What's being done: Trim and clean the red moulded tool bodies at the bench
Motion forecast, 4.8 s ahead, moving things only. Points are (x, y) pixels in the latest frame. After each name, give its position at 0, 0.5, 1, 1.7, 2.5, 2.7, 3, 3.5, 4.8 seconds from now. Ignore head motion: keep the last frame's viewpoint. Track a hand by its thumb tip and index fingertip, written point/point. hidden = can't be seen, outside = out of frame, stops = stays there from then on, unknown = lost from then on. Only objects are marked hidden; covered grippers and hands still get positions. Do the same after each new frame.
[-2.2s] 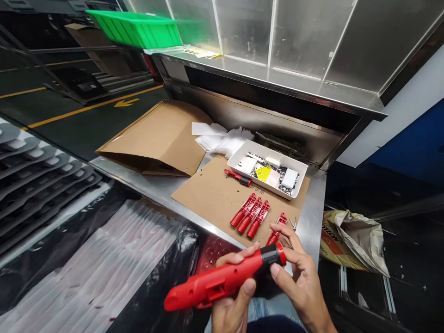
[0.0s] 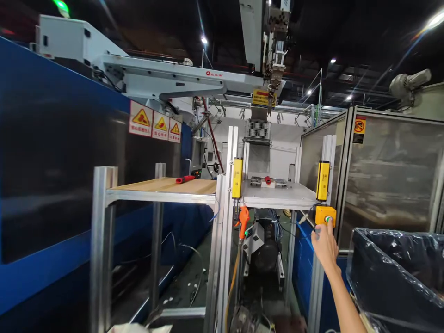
right hand: (314, 231)/(314, 230) (310, 232)/(312, 233) outside unknown

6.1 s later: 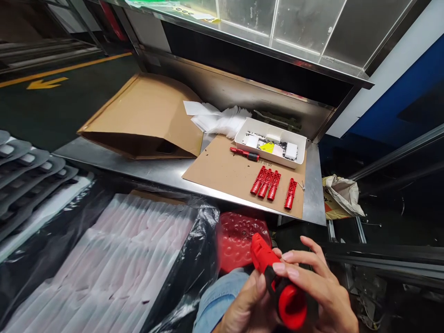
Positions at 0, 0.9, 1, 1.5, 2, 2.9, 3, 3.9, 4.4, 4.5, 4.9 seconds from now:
red and black moulded tool body: (276, 279) (259, 255) (260, 255) (261, 256) (256, 254) (259, 261) (259, 261) (262, 259) (263, 254) (264, 253) (263, 248)
right hand: (290, 307)/(290, 273) (281, 281)/(279, 272) (282, 283)/(280, 278) (286, 281)/(284, 281) (286, 275)/(284, 267) (279, 282)/(286, 283) (279, 283)/(287, 283) (288, 274)/(294, 282) (290, 265)/(293, 267) (289, 261)/(292, 267) (288, 257)/(292, 257)

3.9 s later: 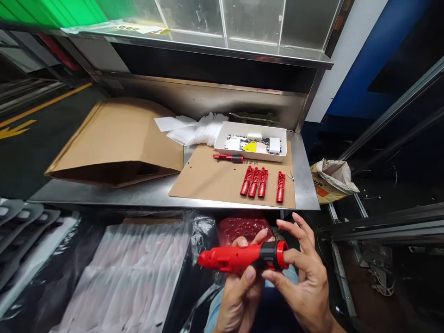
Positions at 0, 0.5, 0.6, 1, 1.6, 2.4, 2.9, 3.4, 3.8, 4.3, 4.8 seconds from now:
red and black moulded tool body: (243, 258) (245, 253) (246, 251) (246, 246) (235, 247) (233, 265) (233, 248) (241, 232) (242, 236) (245, 238) (244, 239)
left hand: (250, 262)/(241, 231) (253, 257)/(241, 230) (254, 256)/(241, 229) (252, 248)/(240, 226) (258, 247)/(243, 238) (260, 250)/(244, 251) (256, 244)/(237, 231) (237, 236)/(233, 222) (243, 241)/(244, 218) (247, 244)/(248, 226) (247, 245)/(247, 228)
right hand: (266, 267)/(274, 272) (268, 257)/(273, 259) (268, 254)/(272, 259) (266, 250)/(272, 249) (272, 243)/(268, 244) (272, 237)/(268, 240) (275, 238)/(273, 240) (298, 244)/(293, 264) (274, 250)/(269, 239) (264, 251)/(265, 251) (267, 254)/(268, 251)

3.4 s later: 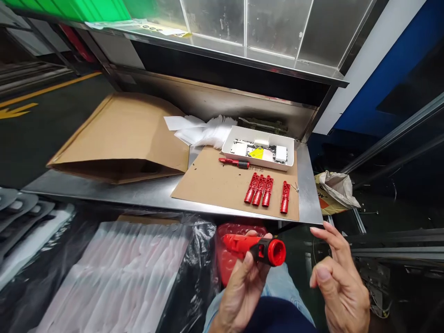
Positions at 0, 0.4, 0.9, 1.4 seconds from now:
red and black moulded tool body: (254, 248) (255, 252) (258, 254) (257, 257)
left hand: (250, 252)/(246, 236) (256, 258)/(255, 231) (261, 263)/(259, 241) (263, 265)/(259, 244)
right hand: (316, 268)/(311, 290) (290, 272)/(287, 260) (278, 272)/(280, 272) (282, 276)/(283, 272)

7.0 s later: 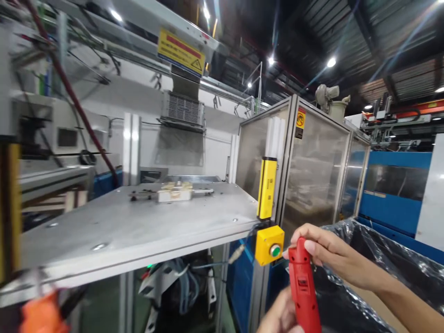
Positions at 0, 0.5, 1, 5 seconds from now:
all-red moulded tool body: (304, 289) (151, 256) (171, 188) hidden
right hand: (302, 242)/(290, 249) (152, 314)/(157, 264) (170, 197)/(179, 193) unknown

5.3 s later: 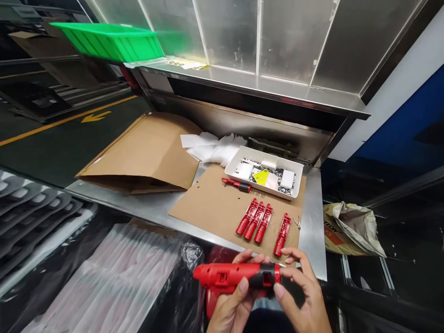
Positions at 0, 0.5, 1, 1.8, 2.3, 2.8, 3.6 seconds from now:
red and black moulded tool body: (237, 276) (235, 288) (229, 295) (227, 261) (236, 283) (254, 260) (267, 263)
white sponge block: (288, 179) (288, 179) (288, 179) (288, 179) (288, 176) (290, 179) (281, 230)
left hand: (245, 275)/(243, 255) (247, 293)/(246, 265) (255, 298)/(245, 265) (227, 264)/(226, 249) (223, 285)/(224, 263) (245, 260)/(242, 246) (250, 251)/(264, 238)
right hand: (278, 282)/(272, 279) (270, 288)/(265, 295) (271, 287)/(264, 293) (285, 204)/(285, 199) (279, 178)/(285, 174) (291, 197)/(284, 181) (284, 260)/(267, 252)

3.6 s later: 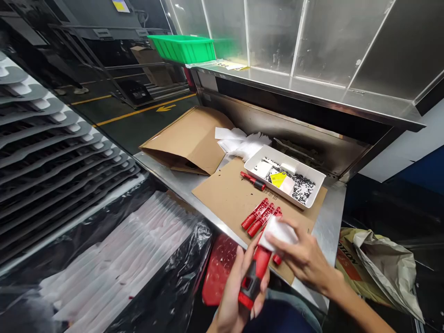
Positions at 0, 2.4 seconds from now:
red and black moulded tool body: (258, 265) (253, 254)
white sponge block: (279, 235) (261, 247)
left hand: (242, 247)/(263, 240) (258, 275)/(253, 239)
right hand: (275, 269)/(258, 253) (272, 244)/(260, 228)

